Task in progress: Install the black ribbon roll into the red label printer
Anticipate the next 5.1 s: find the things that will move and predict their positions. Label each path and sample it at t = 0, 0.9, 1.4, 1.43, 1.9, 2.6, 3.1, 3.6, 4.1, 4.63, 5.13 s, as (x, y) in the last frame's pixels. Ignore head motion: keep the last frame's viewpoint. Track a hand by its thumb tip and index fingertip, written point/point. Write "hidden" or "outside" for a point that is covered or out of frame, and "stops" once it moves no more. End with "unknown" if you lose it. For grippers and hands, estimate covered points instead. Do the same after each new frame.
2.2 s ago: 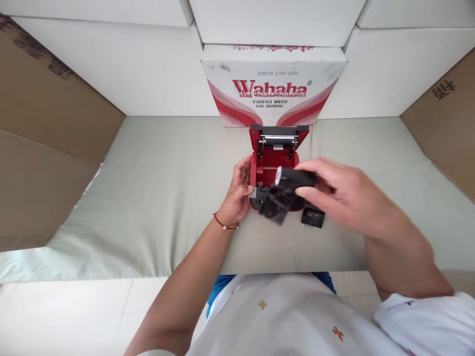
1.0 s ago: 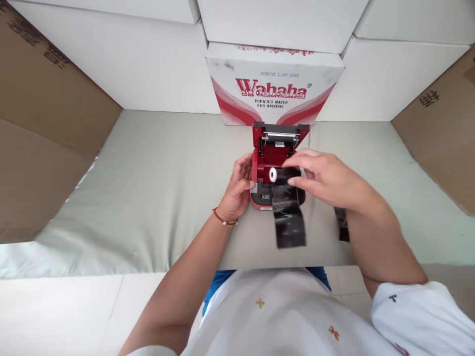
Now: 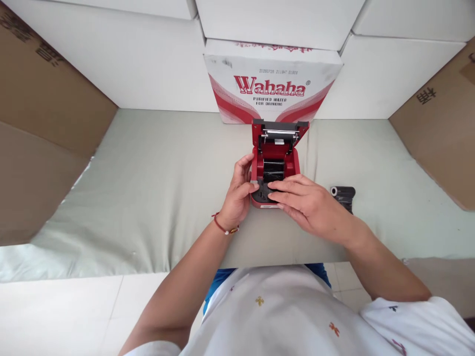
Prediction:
black ribbon roll: (343, 196) (343, 196) (343, 196) (343, 196) (343, 196) (343, 196) (343, 196) (343, 196) (343, 196) (343, 196) (342, 205)
black ribbon roll: (274, 172) (274, 172) (274, 172) (274, 172) (274, 172) (274, 172) (274, 172) (272, 170) (271, 169) (309, 198) (303, 222)
left hand: (260, 185)/(255, 157) (268, 194)/(242, 149) unknown
right hand: (282, 203)/(266, 203) (290, 141)/(283, 121) (303, 181)/(285, 174) (303, 181)/(285, 174) (285, 199)/(269, 192) (270, 219)/(257, 207) (275, 208)/(262, 200) (279, 165)/(277, 166) (279, 166)/(275, 161) (314, 185)/(314, 181) (346, 204)/(339, 198)

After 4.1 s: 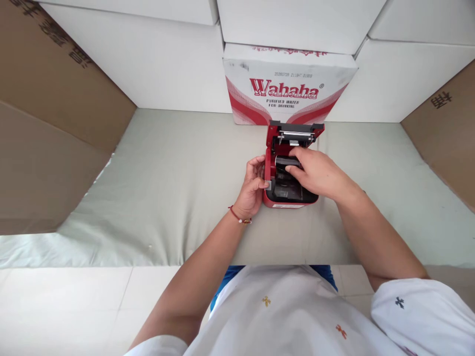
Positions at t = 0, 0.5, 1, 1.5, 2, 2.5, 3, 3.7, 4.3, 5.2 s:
black ribbon roll: (360, 203) (360, 203) (352, 207) (312, 182) (286, 168) (287, 174) (289, 174) (287, 188) stops
black ribbon roll: (286, 169) (326, 199) (322, 221) stops
left hand: (269, 183)/(264, 159) (268, 182)/(264, 159) (268, 183)/(264, 159) (266, 183)/(263, 160) (284, 201)/(294, 187) (294, 205)/(302, 196) (297, 206)/(303, 199) (296, 205)/(304, 201) (270, 187)/(267, 169) (271, 183)/(260, 154)
right hand: (291, 167)/(287, 162) (325, 186)/(324, 183) (356, 207)/(349, 201) (305, 174)/(296, 166) (293, 166)/(285, 158) (287, 166)/(282, 160) (301, 138)/(291, 128) (312, 187)/(305, 187) (308, 206)/(288, 203) (312, 204)/(293, 203)

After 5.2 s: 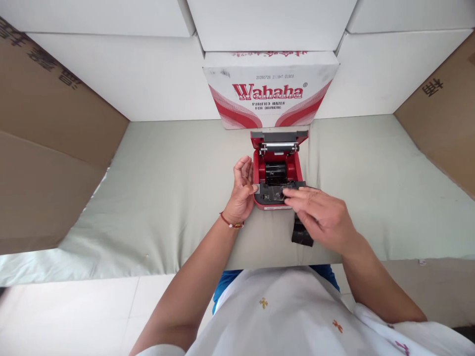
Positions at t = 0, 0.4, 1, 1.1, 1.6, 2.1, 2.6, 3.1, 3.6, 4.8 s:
black ribbon roll: (276, 175) (273, 174) (311, 175) (335, 189) (330, 229) stops
black ribbon roll: (302, 228) (302, 228) (302, 228) (302, 228) (306, 208) (290, 182) (275, 170) (274, 173) (277, 190) (277, 190)
left hand: (260, 186)/(248, 157) (259, 185)/(253, 161) (259, 185)/(253, 161) (259, 185)/(253, 161) (256, 185)/(252, 161) (257, 183)/(253, 162) (258, 183)/(252, 162) (258, 183)/(253, 162) (258, 183)/(253, 163) (272, 199)/(248, 155)
right hand: (299, 205)/(281, 206) (282, 171)/(278, 170) (317, 171)/(314, 167) (335, 180)/(335, 178) (315, 198)/(309, 192) (297, 174)/(288, 165) (286, 166)/(278, 158) (280, 164)/(273, 157) (286, 210)/(271, 205) (291, 166)/(284, 159)

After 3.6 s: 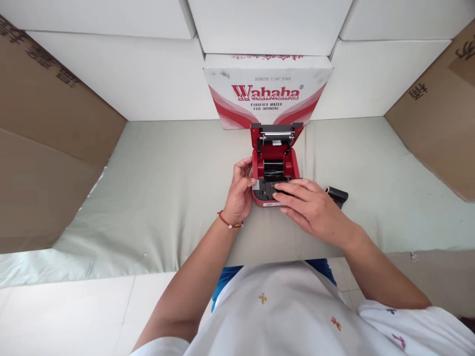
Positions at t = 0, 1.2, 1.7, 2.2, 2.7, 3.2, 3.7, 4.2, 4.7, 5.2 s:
black ribbon roll: (337, 198) (337, 198) (337, 198) (337, 198) (337, 198) (337, 198) (337, 198) (337, 198) (337, 198) (343, 225)
black ribbon roll: (274, 173) (274, 173) (274, 173) (274, 173) (274, 173) (274, 173) (275, 173) (294, 171) (307, 217) (307, 217)
left hand: (257, 180)/(252, 161) (271, 195)/(248, 153) unknown
right hand: (284, 206)/(270, 200) (289, 163)/(282, 157) (296, 174)/(284, 171) (278, 203)/(263, 196) (273, 215)/(254, 208) (281, 190)/(266, 190) (273, 168)/(273, 169) (304, 168)/(301, 157) (325, 180)/(321, 174) (345, 221)/(333, 216)

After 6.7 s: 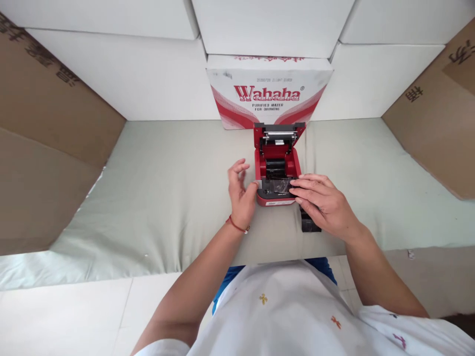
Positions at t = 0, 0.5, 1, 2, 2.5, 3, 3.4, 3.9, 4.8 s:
black ribbon roll: (276, 171) (276, 171) (277, 172) (276, 187) (280, 187) (280, 187) (280, 187) (274, 172) (340, 198)
left hand: (257, 181)/(248, 169) (290, 213)/(306, 196) (290, 212)/(300, 197) (287, 213)/(302, 198) (260, 181)/(245, 155) (262, 184)/(243, 148) (262, 183)/(252, 156) stops
right hand: (299, 199)/(285, 195) (308, 185)/(296, 181) (287, 142)/(278, 123) (297, 183)/(283, 177) (302, 206)/(286, 193) (302, 204)/(289, 193) (291, 176)/(283, 177) (281, 168)/(278, 168) (321, 182)/(315, 178)

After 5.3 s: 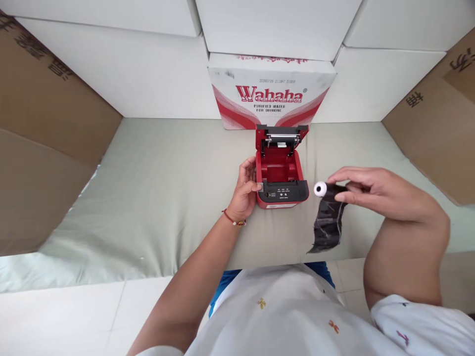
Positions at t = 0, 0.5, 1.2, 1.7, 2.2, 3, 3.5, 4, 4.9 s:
black ribbon roll: (331, 200) (278, 171) stops
left hand: (261, 183)/(256, 159) (262, 183)/(255, 160) (261, 184)/(255, 163) (270, 191)/(258, 162) (276, 190)/(259, 161) (279, 195)/(251, 156) unknown
right hand: (328, 194)/(319, 189) (281, 166)/(278, 161) (287, 201)/(274, 203) (292, 204)/(277, 204) (293, 207)/(282, 207) (293, 144)/(289, 120) (299, 182)/(287, 174) (297, 186)/(287, 175) (285, 214)/(271, 208)

